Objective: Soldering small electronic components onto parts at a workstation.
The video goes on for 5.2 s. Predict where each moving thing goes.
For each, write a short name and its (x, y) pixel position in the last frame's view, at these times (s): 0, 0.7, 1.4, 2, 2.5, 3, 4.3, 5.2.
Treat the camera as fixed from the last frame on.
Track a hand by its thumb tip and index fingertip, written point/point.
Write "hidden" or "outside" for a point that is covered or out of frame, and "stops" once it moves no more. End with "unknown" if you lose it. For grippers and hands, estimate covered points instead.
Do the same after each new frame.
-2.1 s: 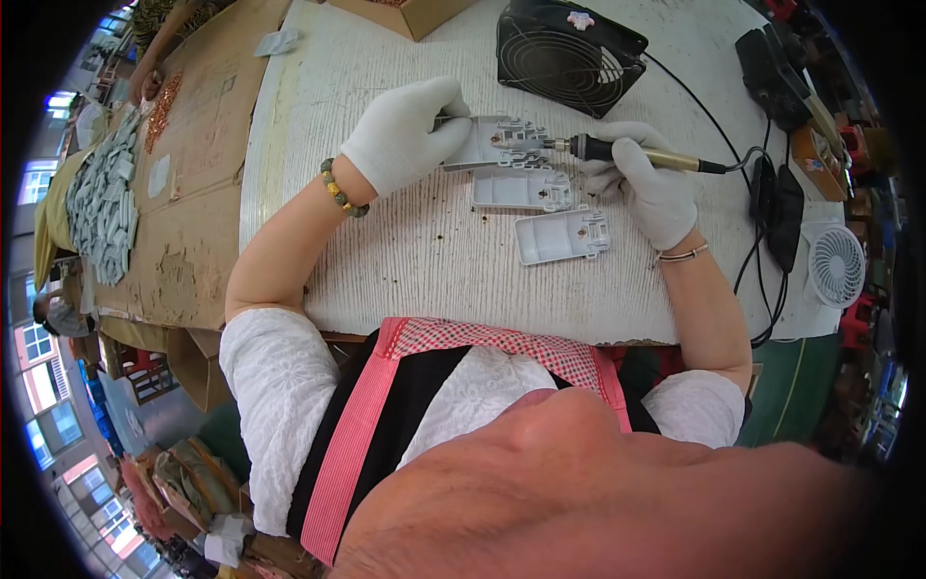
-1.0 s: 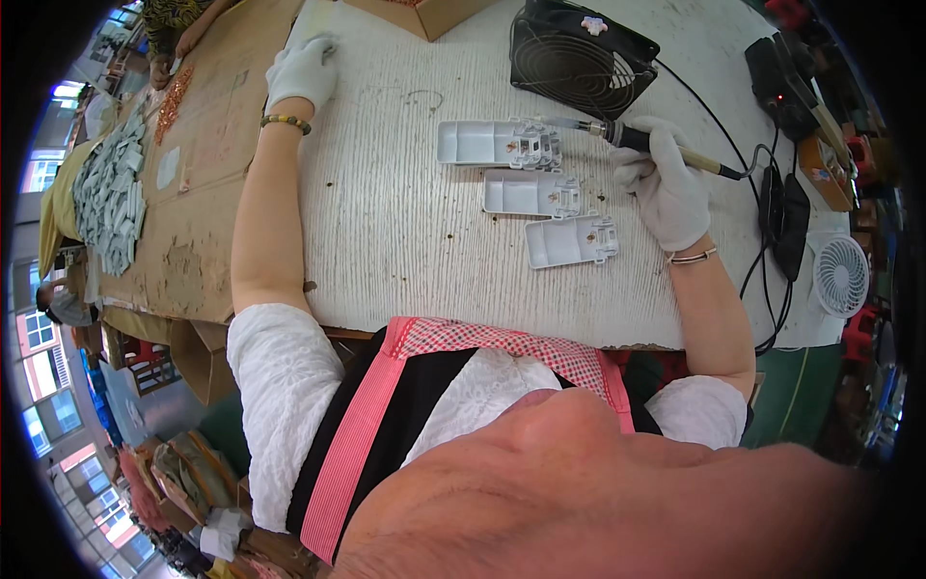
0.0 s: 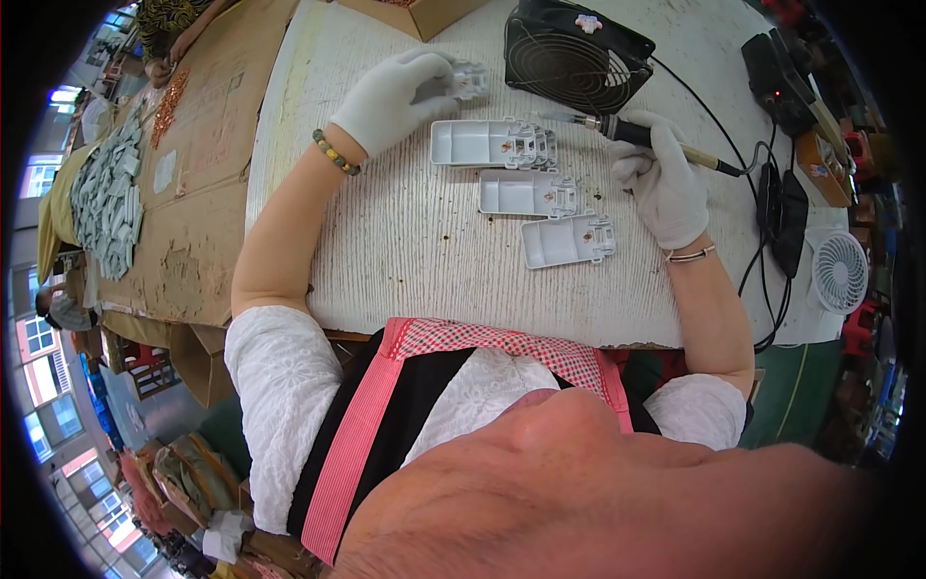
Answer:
soldering iron: (642, 136) (640, 140) (633, 144) (629, 147) (629, 145) (643, 132) (592, 94) (611, 75)
gray plastic housing: (527, 194) (527, 194) (527, 194) (527, 194) (527, 194) (527, 194) (527, 194) (549, 179)
gray plastic housing: (496, 162) (496, 162) (496, 162) (496, 162) (496, 162) (496, 162) (521, 187) (552, 163)
gray plastic housing: (491, 142) (491, 142) (491, 142) (491, 142) (491, 142) (491, 142) (520, 174) (553, 153)
gray plastic housing: (457, 83) (509, 132) (510, 131) (509, 130) (509, 129) (494, 110) (543, 208) (528, 205)
left hand: (448, 100)/(443, 80) (477, 147)/(478, 138) (475, 149)/(474, 141) (475, 151)/(475, 142) (479, 151)/(477, 142) (459, 128)/(433, 121) (501, 199)/(518, 147) (510, 186)/(539, 140)
right hand: (660, 128)/(628, 119) (655, 128)/(627, 122) (640, 132)/(621, 129) (636, 135)/(617, 134) (638, 135)/(618, 133) (657, 126)/(630, 120) (602, 80)/(583, 84) (627, 68)/(601, 64)

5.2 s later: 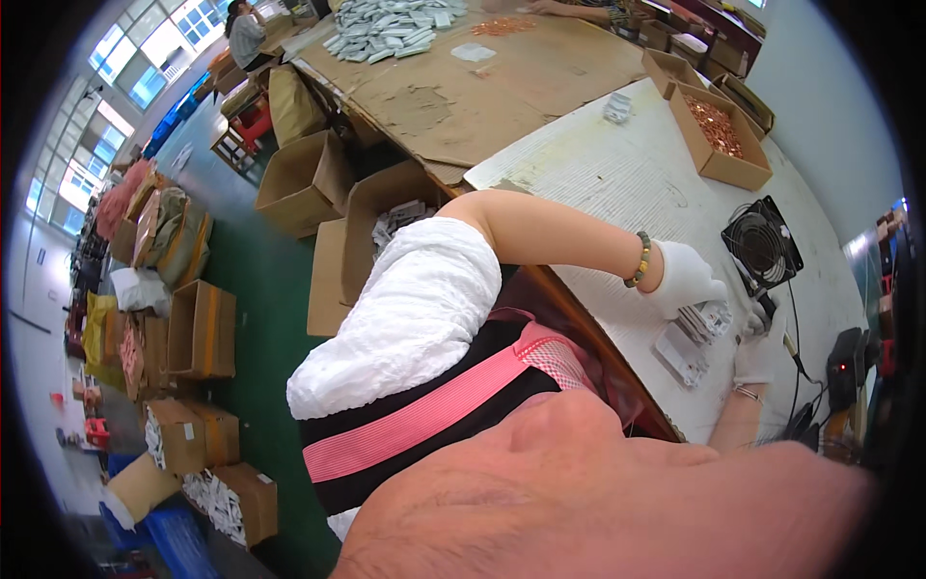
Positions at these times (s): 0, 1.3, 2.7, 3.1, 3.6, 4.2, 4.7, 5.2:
gray plastic housing: (618, 109) (618, 109) (618, 109) (618, 109) (618, 109) (666, 139) (676, 168) (704, 247)
left hand: (673, 311)/(709, 301) (403, 181)/(378, 149) (545, 198)/(563, 187) (415, 138)/(412, 130) (607, 143)/(609, 123) (655, 157)/(656, 134) (660, 173)/(656, 164) (688, 247)/(687, 236)
right hand: (779, 308)/(765, 294) (784, 312)/(769, 303) (784, 311)/(767, 301) (783, 314)/(769, 304) (784, 319)/(768, 312) (780, 328)/(764, 322) stops

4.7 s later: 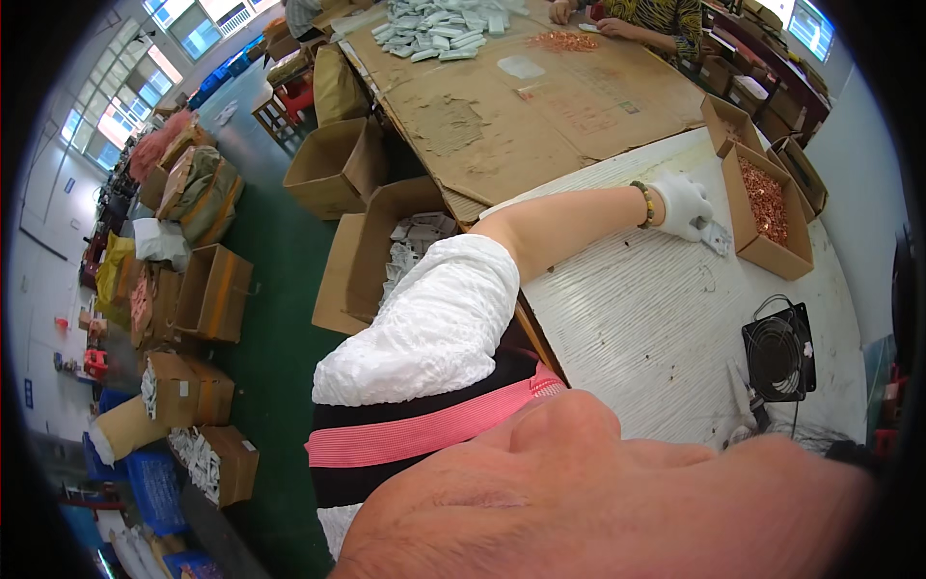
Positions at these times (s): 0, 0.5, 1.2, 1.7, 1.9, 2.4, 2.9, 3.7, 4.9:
gray plastic housing: (712, 236) (718, 333) (724, 357) (726, 360) (727, 361) (729, 363) (730, 368) (728, 375) (728, 375)
gray plastic housing: (685, 246) (685, 246) (685, 246) (685, 246) (685, 246) (685, 246) (685, 246) (687, 252) (698, 343)
left hand: (694, 238)/(693, 226) (702, 327)/(705, 314) (685, 349)/(694, 334) (684, 347)/(693, 333) (684, 348)/(692, 333) (683, 348)/(691, 333) (685, 347)/(693, 332) (690, 238)/(713, 232) (700, 324)/(694, 309)
right hand: (774, 425)/(761, 412) (770, 426)/(758, 410) (760, 419)/(754, 411) (756, 416)/(750, 407) (756, 415)/(751, 407) (752, 416)/(748, 409) (760, 418)/(754, 410) (763, 418)/(757, 410) (754, 415)/(748, 404)

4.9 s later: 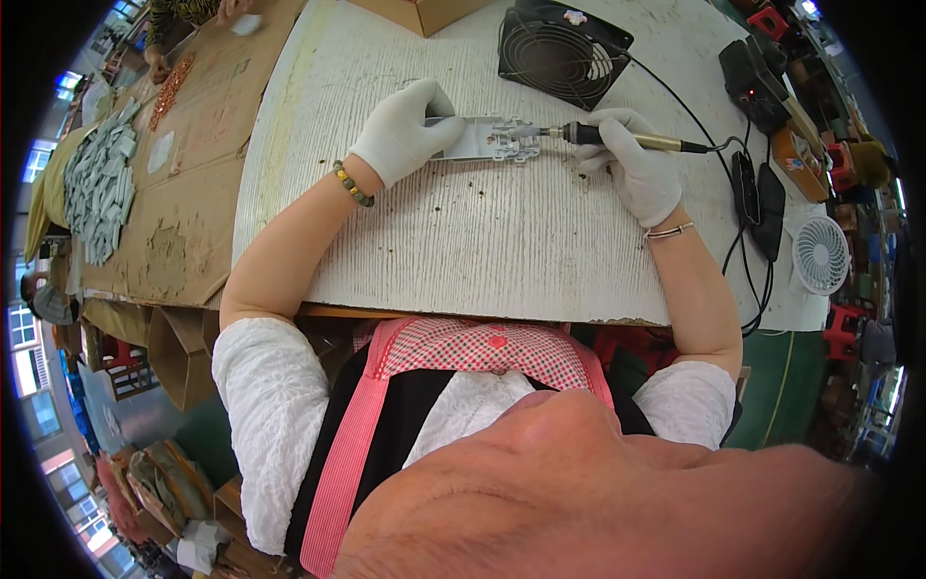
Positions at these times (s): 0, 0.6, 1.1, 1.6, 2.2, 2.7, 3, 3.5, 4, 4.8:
soldering iron: (602, 136) (605, 133) (597, 140) (606, 134) (609, 130) (615, 120) (606, 120) (615, 123) (608, 121) (614, 130)
gray plastic housing: (495, 155) (495, 155) (495, 155) (495, 155) (495, 155) (506, 155) (511, 169) stops
gray plastic housing: (479, 138) (479, 138) (480, 138) (481, 138) (479, 138) (487, 170) (461, 215) stops
gray plastic housing: hidden (328, 21) (328, 21) (328, 21) (328, 21) (328, 21) (328, 21) (345, 24) (450, 95) (496, 115)
left hand: (459, 123)/(441, 120) (460, 123)/(442, 120) (459, 122)/(441, 119) (460, 123)/(442, 119) (460, 122)/(443, 119) (468, 176)/(477, 139) (413, 96)/(421, 79) (349, 29)/(337, 22) (429, 106)/(429, 90) (478, 141)/(474, 129)
right hand: (607, 124)/(590, 122) (608, 121)/(589, 121) (602, 127)/(585, 126) (609, 121)/(592, 121) (617, 117)/(598, 116) (625, 106)/(603, 106) (617, 109)/(596, 109) (620, 108)/(600, 108) (617, 111)/(595, 108) (618, 123)/(604, 119)

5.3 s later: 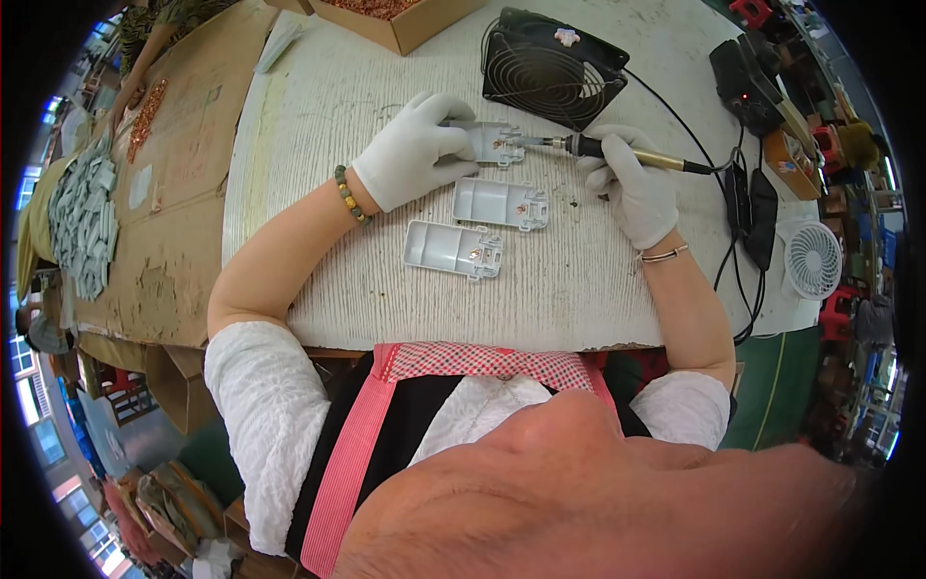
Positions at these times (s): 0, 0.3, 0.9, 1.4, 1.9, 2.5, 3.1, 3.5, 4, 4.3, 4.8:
soldering iron: (605, 149) (608, 147) (603, 153) (604, 153) (609, 147) (624, 141) stops
gray plastic housing: (501, 204) (501, 204) (501, 204) (501, 204) (501, 204) (501, 204) (501, 204) (482, 228) (446, 286) (437, 282) (435, 160)
gray plastic housing: (453, 249) (453, 249) (453, 249) (453, 249) (453, 249) (453, 249) (453, 249) (453, 249) (451, 307) (447, 273) (437, 144)
gray plastic housing: (485, 143) (484, 143) (485, 143) (484, 143) (486, 144) (468, 130) (503, 205) (475, 214) (437, 269) (425, 289) (433, 173)
left hand: (465, 168)/(460, 156) (465, 168)/(460, 159) (466, 168)/(460, 161) (466, 170)/(459, 161) (469, 168)/(460, 160) (454, 149)/(435, 139) (468, 227)/(483, 196) (428, 232)/(440, 203) (412, 289)/(435, 240) (401, 281)/(442, 249) (420, 187)/(413, 144)
right hand: (609, 141)/(595, 137) (613, 138)/(598, 136) (607, 143)/(592, 142) (608, 143)/(591, 140) (616, 138)/(600, 135) (633, 138)/(608, 136) (634, 131)/(615, 133) (634, 133)/(613, 132) (637, 132)/(618, 137) (637, 132)/(620, 136) (636, 131)/(617, 129)

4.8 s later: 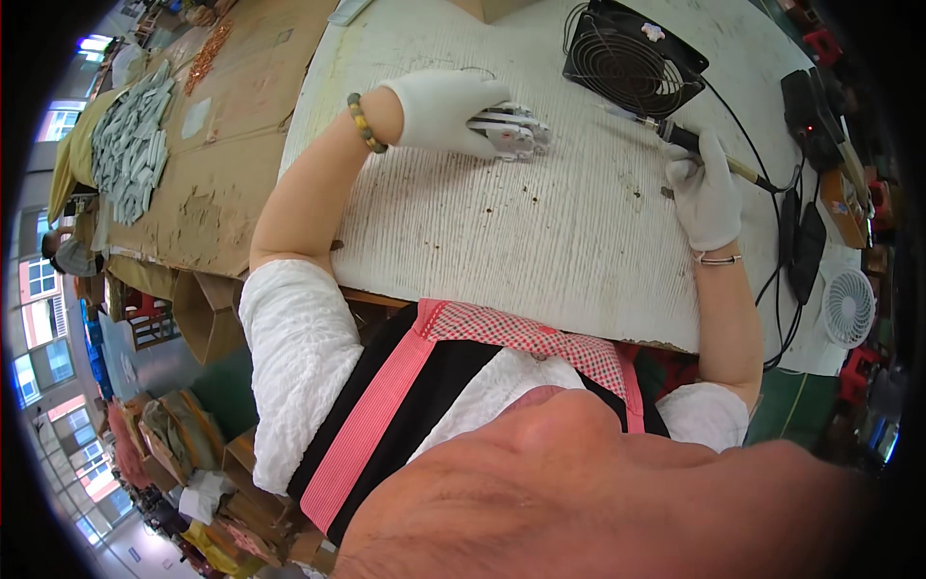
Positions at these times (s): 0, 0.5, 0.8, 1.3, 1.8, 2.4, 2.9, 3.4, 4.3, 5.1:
soldering iron: (692, 142) (690, 142) (690, 143) (688, 141) (689, 141) (680, 142) (671, 143) (668, 145) (662, 147) (683, 142)
gray plastic housing: (509, 126) (522, 123) (519, 129) (518, 192) stops
gray plastic housing: (511, 113) (522, 108) (526, 116) (567, 159) stops
gray plastic housing: (505, 139) (514, 136) (513, 148) (482, 218) stops
gray plastic housing: (349, 10) (349, 10) (349, 10) outside (405, 20) (537, 93) (563, 112) (563, 113) (563, 113) (555, 119)
left hand: (490, 150)/(488, 108) (497, 134)/(518, 104) (484, 126)/(510, 99) (406, 31)/(397, 7) (407, 37)/(396, 30) (508, 107)/(516, 101) (524, 128)/(531, 120) (525, 128)/(528, 122) (521, 128)/(526, 124) (526, 119)/(523, 110)
right hand: (704, 136)/(686, 131) (702, 136)/(686, 132) (705, 136)/(685, 130) (702, 134)/(679, 124) (701, 135)/(679, 129) (695, 134)/(672, 126) (680, 137)/(660, 126) (676, 139)/(656, 128) (671, 141)/(652, 130) (692, 138)/(672, 125)

